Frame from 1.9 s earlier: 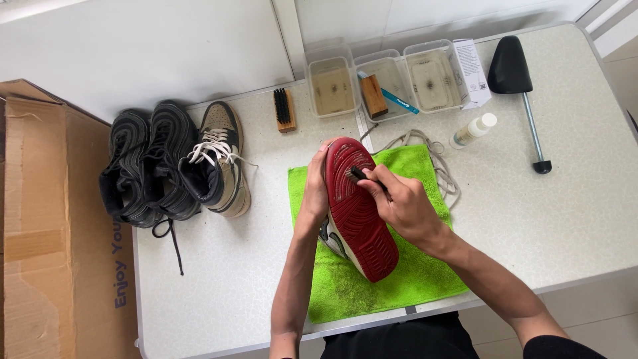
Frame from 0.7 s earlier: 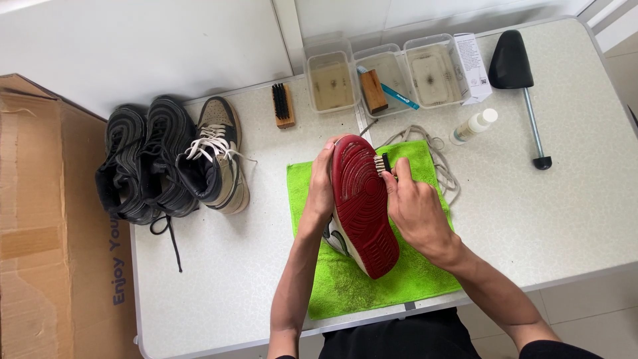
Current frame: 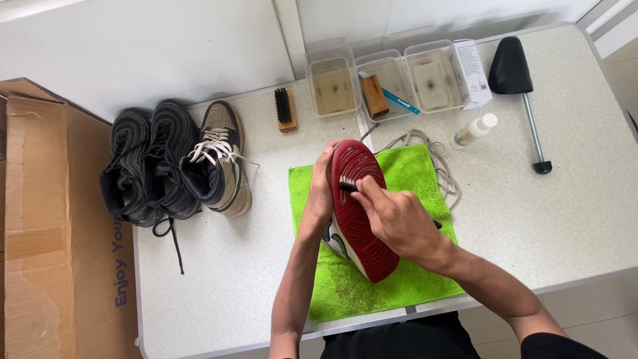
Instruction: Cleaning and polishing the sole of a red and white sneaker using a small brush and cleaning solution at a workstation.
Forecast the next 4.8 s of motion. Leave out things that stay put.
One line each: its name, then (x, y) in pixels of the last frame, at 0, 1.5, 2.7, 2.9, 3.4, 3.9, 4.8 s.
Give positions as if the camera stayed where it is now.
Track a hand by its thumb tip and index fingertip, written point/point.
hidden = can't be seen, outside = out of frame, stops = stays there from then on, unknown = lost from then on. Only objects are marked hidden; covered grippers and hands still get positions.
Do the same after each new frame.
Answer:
red-soled white and black sneaker: (358, 212) (363, 211) (338, 206) (339, 203) (349, 199) (350, 196) (363, 199)
small black long-handled brush: (371, 195) (389, 174) (379, 106) (354, 100) (349, 111) (359, 111) (398, 151)
left hand: (325, 149)/(351, 139) (331, 150)/(358, 140) (301, 144)/(318, 130) (290, 139)/(308, 128) (340, 155)/(334, 119) (326, 153)/(331, 114) (342, 145)/(350, 118)
right hand: (354, 198)/(358, 198) (379, 175)/(389, 182) (363, 106)/(366, 97) (347, 97)/(344, 92) (339, 108)/(342, 106) (355, 115)/(348, 106) (376, 161)/(373, 159)

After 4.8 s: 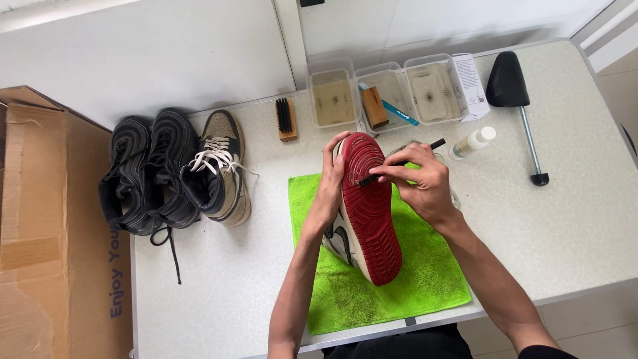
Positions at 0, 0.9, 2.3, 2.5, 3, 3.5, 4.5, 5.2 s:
small black long-handled brush: (399, 164) (402, 168) (377, 174) (388, 167) (392, 169) (388, 165) (401, 168) (381, 178)
left hand: (343, 157)/(351, 130) (330, 157)/(340, 132) (308, 166)/(334, 130) (300, 165)/(334, 130) (312, 160)/(338, 130) (305, 160)/(334, 130) (307, 163)/(337, 132) (298, 165)/(332, 132)
right hand: (377, 173)/(374, 171) (379, 173)/(379, 171) (347, 185)/(344, 184) (359, 177)/(356, 176) (363, 183)/(360, 181) (359, 179)/(358, 177) (369, 177)/(369, 176) (349, 189)/(347, 189)

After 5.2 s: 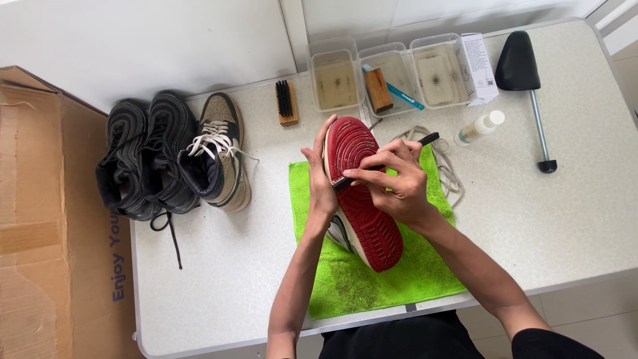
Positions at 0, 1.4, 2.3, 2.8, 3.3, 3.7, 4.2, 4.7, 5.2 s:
red-soled white and black sneaker: (361, 197) (339, 185) (338, 174) (345, 175) (343, 175) (344, 175) (346, 173) (339, 163) (339, 159)
small black long-handled brush: (384, 163) (375, 102) (369, 82) (365, 117) (354, 124) (347, 134) (374, 94) (375, 96) (384, 94)
left hand: (298, 149)/(333, 115) (265, 150)/(294, 113) (275, 127)/(300, 97) (288, 128)/(302, 100) (284, 131)/(296, 103) (285, 133)/(294, 106) (309, 124)/(301, 108) (293, 131)/(274, 110) (291, 122)/(267, 101)
right hand: (351, 173)/(348, 174) (372, 100)/(360, 93) (373, 86)/(359, 78) (346, 134)/(347, 133) (337, 144)/(337, 143) (329, 157)/(330, 156) (370, 94)/(359, 87) (369, 99)/(359, 96) (378, 91)/(367, 90)

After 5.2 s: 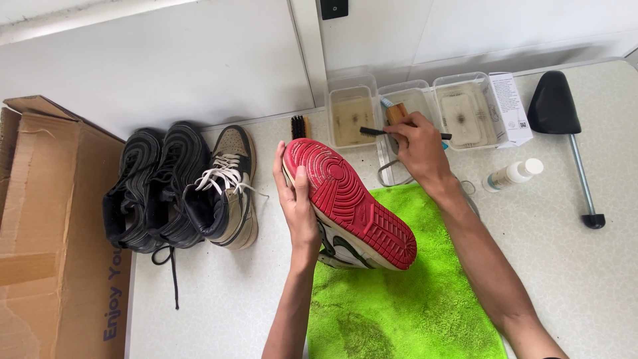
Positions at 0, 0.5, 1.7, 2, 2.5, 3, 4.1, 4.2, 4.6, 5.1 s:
small black long-handled brush: (403, 135) (379, 152) (371, 164) (376, 164) (370, 164) (365, 178) (371, 179) stops
left hand: (298, 168)/(276, 143) (301, 169)/(275, 145) (280, 184)/(292, 146) (279, 182)/(292, 145) (281, 185)/(295, 147) stops
right hand: (396, 131)/(384, 130) (365, 164)/(364, 160) (354, 169)/(346, 180) (358, 167)/(350, 181) (355, 168)/(350, 182) (353, 179)/(344, 200) (355, 182)/(344, 202) (355, 174)/(342, 192) (351, 175)/(338, 185) (354, 180)/(348, 194)

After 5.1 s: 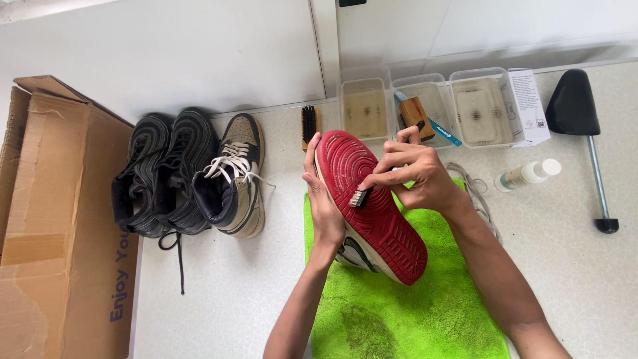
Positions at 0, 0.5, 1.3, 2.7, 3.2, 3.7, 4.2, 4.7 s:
red-soled white and black sneaker: (369, 210) (369, 210) (368, 209) (381, 264) (384, 264) (387, 261) (391, 268) (378, 259)
small black long-handled brush: (385, 172) (394, 156) (402, 153) (461, 191) (478, 197) stops
left hand: (297, 176)/(313, 136) (298, 177)/(314, 136) (301, 175)/(311, 138) (465, 269)/(457, 216) (435, 320)/(405, 276) (404, 300)/(374, 279) (448, 320)/(407, 310) (338, 233)/(340, 250)
right hand: (368, 174)/(361, 187) (370, 160)/(363, 168) (378, 162)/(372, 165) (468, 179)/(456, 166) (394, 214)/(387, 181) (392, 215)/(389, 177) (411, 211)/(399, 175) (471, 203)/(478, 185)

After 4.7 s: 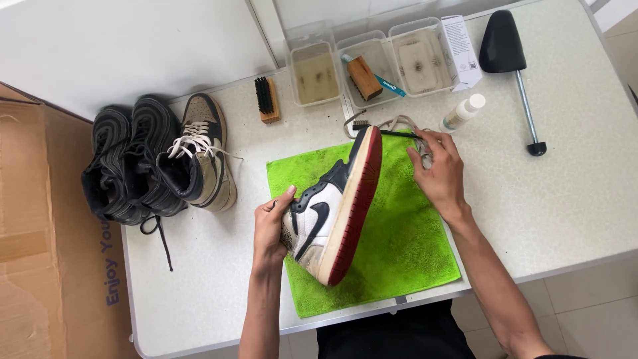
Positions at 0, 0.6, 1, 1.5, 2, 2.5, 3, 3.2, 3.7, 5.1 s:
red-soled white and black sneaker: (334, 207) (344, 211) (355, 218) (342, 215) (323, 178) (319, 169) (318, 163) (312, 162) (318, 161) (322, 165)
small black long-handled brush: (393, 133) (393, 133) (393, 133) (393, 133) (382, 127) (346, 88) (335, 85) (337, 83) (341, 115) (355, 161)
left hand: (295, 190)/(299, 205) (315, 184)/(316, 195) (354, 190)/(342, 179) (353, 193)/(331, 161) (285, 133)/(285, 102) (306, 141)/(275, 109) (304, 133)/(257, 121) (305, 130)/(283, 116) (292, 122)/(286, 113) (268, 131)/(295, 110)
right hand: (412, 147)/(417, 131) (402, 165)/(401, 141) (397, 160)/(376, 141) (363, 138)/(355, 111) (382, 133)/(386, 129) (350, 93)/(349, 86) (340, 90)/(335, 80) (343, 91)/(339, 84) (342, 124)/(340, 122) (338, 163)/(344, 166)

